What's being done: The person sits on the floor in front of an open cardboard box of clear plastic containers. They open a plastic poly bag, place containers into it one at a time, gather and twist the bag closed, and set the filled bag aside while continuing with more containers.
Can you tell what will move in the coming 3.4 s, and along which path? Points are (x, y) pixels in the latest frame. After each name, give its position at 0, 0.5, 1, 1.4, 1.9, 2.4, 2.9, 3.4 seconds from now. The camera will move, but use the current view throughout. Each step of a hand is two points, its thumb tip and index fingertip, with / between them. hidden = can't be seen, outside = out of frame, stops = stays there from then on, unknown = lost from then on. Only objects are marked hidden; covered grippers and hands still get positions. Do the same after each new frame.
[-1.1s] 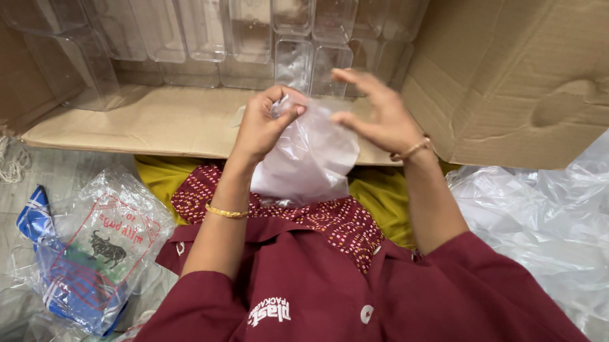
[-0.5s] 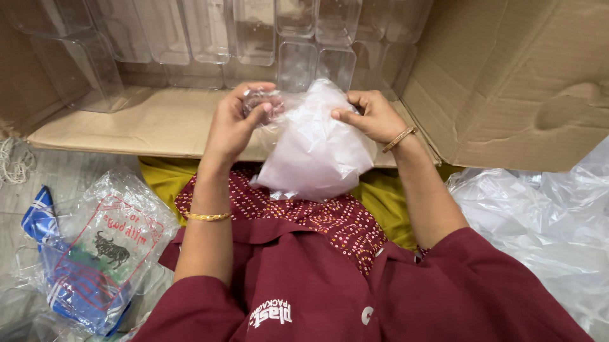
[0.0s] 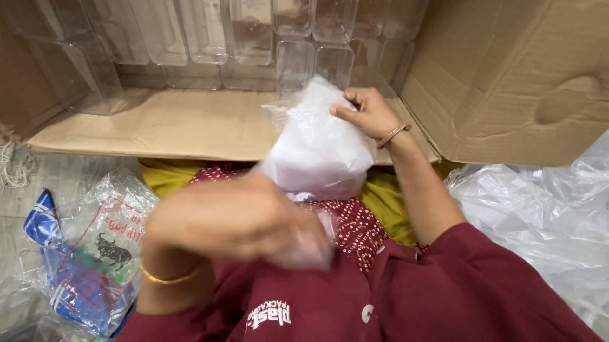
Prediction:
whitish bundle of poly bags: (318, 145) (324, 146) (328, 147) (329, 139) stops
single clear poly bag: (304, 242) (278, 166) (290, 149) (306, 154) (320, 159) (330, 122) (339, 124) (334, 116)
left hand: (279, 236)/(296, 237) (313, 106)/(313, 98) (313, 90)/(293, 50) (308, 92)/(306, 86) (311, 98)/(317, 103) (313, 74)/(304, 71) (310, 64)/(309, 52) (303, 73)/(309, 77)
right hand: (332, 110)/(343, 113) (326, 112)/(324, 113) (317, 103)/(322, 99) (328, 98)/(328, 94) (333, 97)/(329, 97) (365, 61)/(363, 59) (362, 69)/(357, 58) (346, 79)/(341, 78)

